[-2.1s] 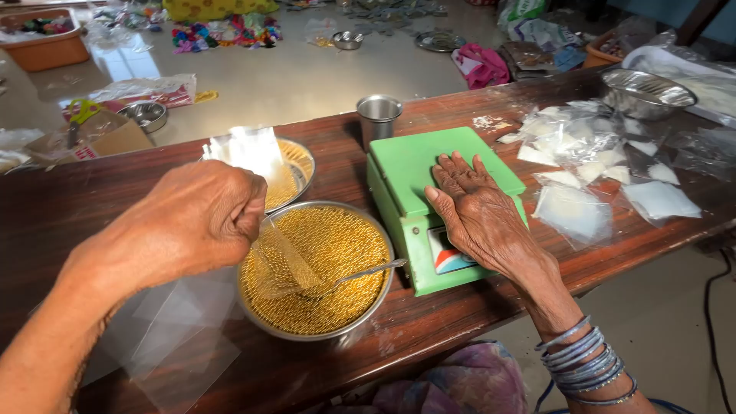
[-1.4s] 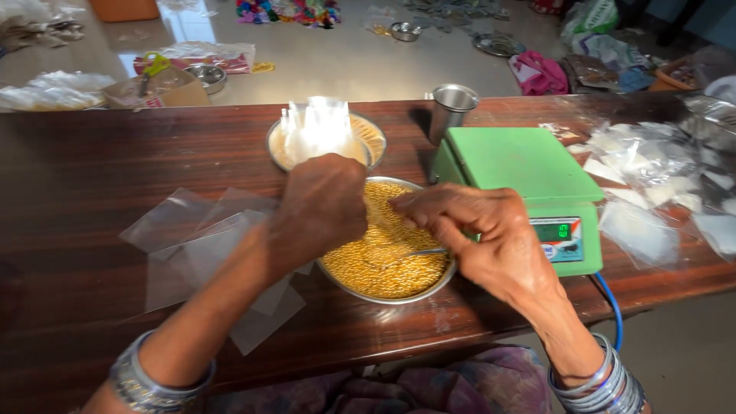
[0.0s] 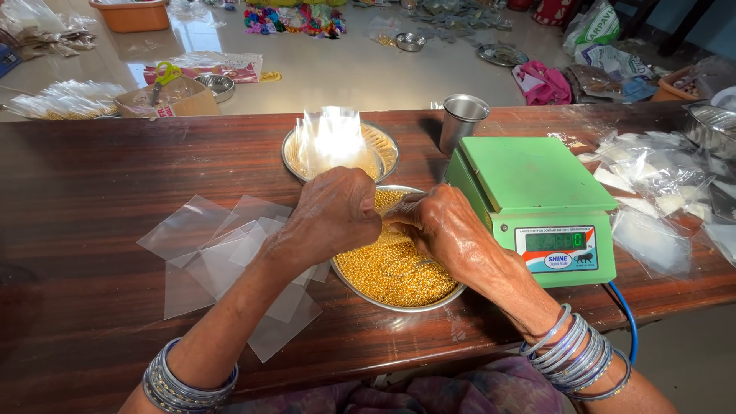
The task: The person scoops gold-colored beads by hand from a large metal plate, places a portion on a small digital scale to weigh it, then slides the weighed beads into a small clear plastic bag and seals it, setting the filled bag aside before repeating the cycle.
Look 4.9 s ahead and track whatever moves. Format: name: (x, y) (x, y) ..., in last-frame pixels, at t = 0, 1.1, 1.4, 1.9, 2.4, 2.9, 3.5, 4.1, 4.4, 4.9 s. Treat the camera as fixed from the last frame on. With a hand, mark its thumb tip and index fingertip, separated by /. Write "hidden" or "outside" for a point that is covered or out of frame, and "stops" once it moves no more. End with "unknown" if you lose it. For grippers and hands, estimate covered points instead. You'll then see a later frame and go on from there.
small clear plastic bag of gold beads: (389, 224) (444, 142) (530, 126) (548, 156) (550, 158) (545, 171) (580, 173) stops
left hand: (366, 219)/(349, 220) (408, 112)/(385, 119) (495, 97)/(491, 104) (540, 166)/(531, 149) (528, 168)/(510, 163) (518, 195)/(512, 163) (489, 196)/(506, 158) (457, 155)/(462, 114) stops
right hand: (420, 234)/(386, 213) (433, 233)/(427, 222) (586, 157)/(600, 144) (580, 171)/(574, 164) (573, 163)/(579, 162) (617, 214)/(639, 191) outside outside outside outside

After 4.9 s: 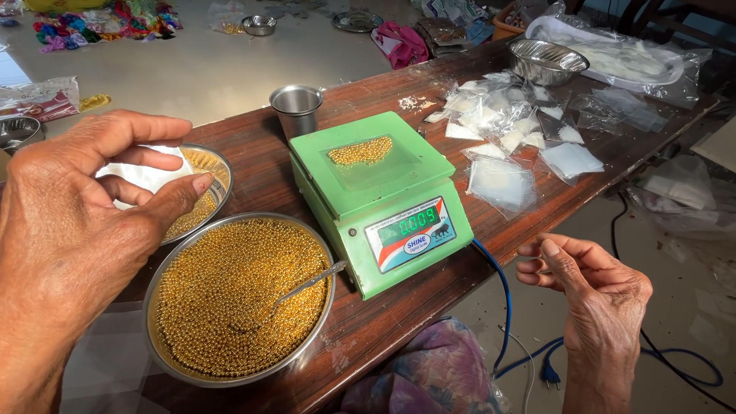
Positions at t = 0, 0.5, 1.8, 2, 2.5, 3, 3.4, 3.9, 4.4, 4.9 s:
small clear plastic bag of gold beads: (363, 161) (363, 161) (363, 161) (363, 161) (366, 156) (368, 152) (368, 137) (357, 123) (366, 143) (372, 149)
left hand: (203, 188)/(185, 133) (205, 180)/(186, 137) (170, 165)/(154, 124) (287, 156)/(277, 136) (363, 205)/(346, 187) (353, 187)/(347, 170) (340, 139)/(337, 136) (337, 124)/(336, 120) (344, 138)/(338, 142) (355, 170)/(343, 156)
right hand: (550, 239)/(544, 237) (397, 313)/(381, 309) (238, 321)/(230, 315) (242, 314)/(231, 302) (323, 351)/(318, 352) (399, 334)/(392, 324) (420, 138)/(418, 140) (363, 131)/(354, 117) (383, 134)/(382, 127) (498, 308)/(489, 302)

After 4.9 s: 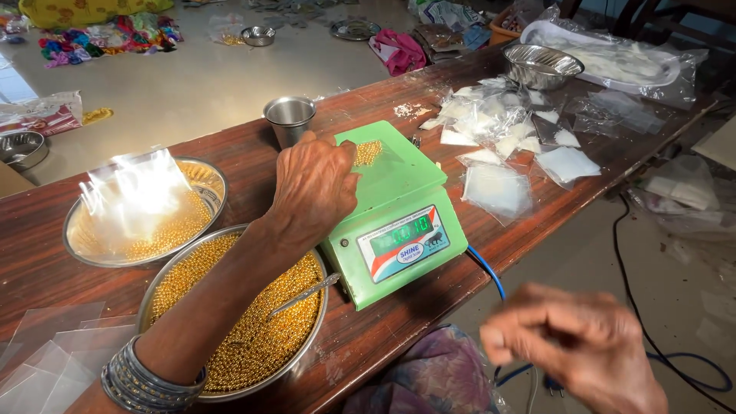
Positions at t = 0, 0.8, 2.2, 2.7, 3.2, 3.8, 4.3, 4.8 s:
small clear plastic bag of gold beads: (368, 160) (358, 165) (188, 176) (151, 67) (132, 72) (66, 114) (149, 174) (120, 186)
left hand: (352, 181)/(340, 167) (268, 182)/(266, 158) (126, 121)/(121, 127) (106, 127)/(73, 126) (81, 165)/(82, 161) (63, 179)/(79, 160) (44, 185)/(56, 179) (6, 209)/outside
right hand: (497, 323)/(489, 317) outside/(484, 398) (188, 174)/(170, 97) (155, 62)/(157, 54) (135, 67)/(132, 61) (106, 98)/(83, 105) (160, 154)/(153, 145) (181, 319)/(130, 296)

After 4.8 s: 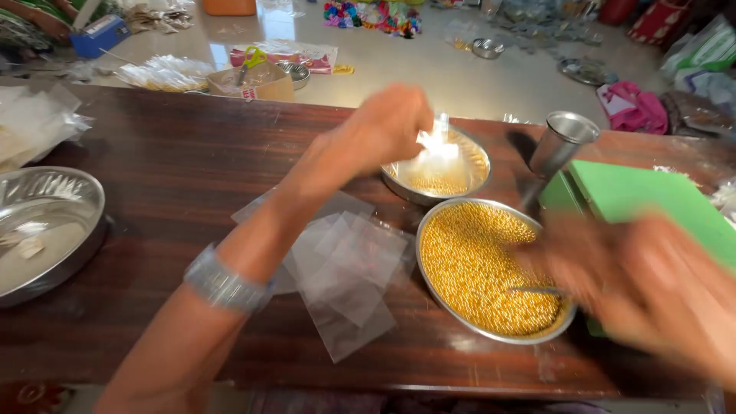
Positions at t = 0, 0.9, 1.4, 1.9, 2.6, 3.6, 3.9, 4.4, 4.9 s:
small clear plastic bag: (339, 259) (339, 259) (338, 283) (365, 271) outside (489, 390) outside outside outside
left hand: (413, 136)/(413, 127) (381, 307)/(388, 298) (398, 306)/(392, 307) (356, 267)/(360, 262) outside/(541, 398) (487, 405)/(449, 408) outside outside (410, 407)/(415, 392)
right hand: (565, 277)/(534, 239) outside outside outside outside/(577, 406) outside outside outside outside

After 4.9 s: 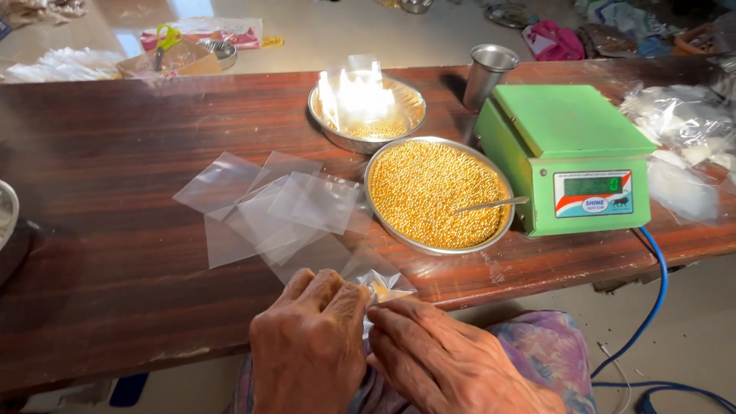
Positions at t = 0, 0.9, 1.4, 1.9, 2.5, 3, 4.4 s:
small clear plastic bag: (377, 294) (399, 242) (381, 204) (365, 169) (438, 168) (456, 160) (419, 160)
left hand: (356, 309)/(357, 296) (380, 275)/(387, 234) (404, 219)/(408, 207) (346, 162)/(346, 164) (421, 156)/(424, 154) (433, 168)/(432, 164) (399, 160)/(407, 139)
right hand: (389, 372)/(374, 332) (398, 296)/(395, 286) (434, 281)/(409, 242) (404, 204)/(406, 164) (431, 187)/(431, 177) (465, 140)/(463, 134) (421, 226)/(420, 200)

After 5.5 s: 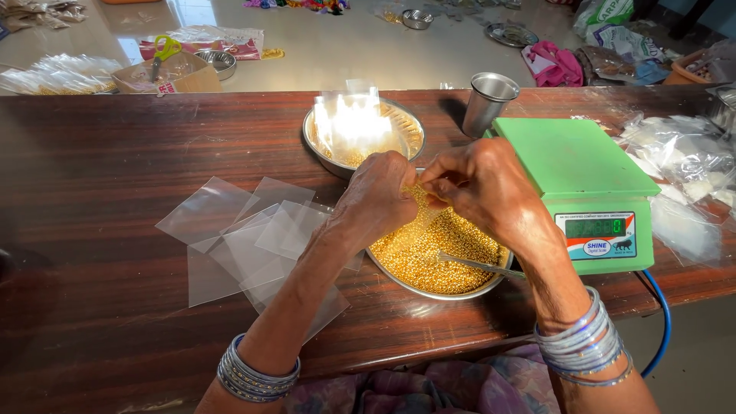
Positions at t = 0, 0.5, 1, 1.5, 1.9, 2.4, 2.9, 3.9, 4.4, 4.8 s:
small clear plastic bag: (420, 205) (437, 196) (458, 223) (454, 208) (445, 187) (452, 188) (454, 191) (473, 208) (489, 215) (501, 237)
left hand: (401, 202)/(397, 193) (433, 188)/(449, 173) (424, 180)/(417, 146) (428, 259)/(438, 188) (417, 182)/(425, 183) (422, 166)/(442, 163) (426, 181)/(444, 176) (476, 192)/(476, 195) (444, 184)/(436, 202) (480, 245)/(486, 213)
right hand: (437, 188)/(421, 177) (433, 224)/(443, 215) (466, 220)/(463, 213) (462, 223)/(447, 207) (459, 207)/(450, 211) (488, 195)/(478, 186) (487, 191)/(487, 183) (514, 204)/(510, 199) (540, 201)/(558, 197) (541, 239)/(542, 211)

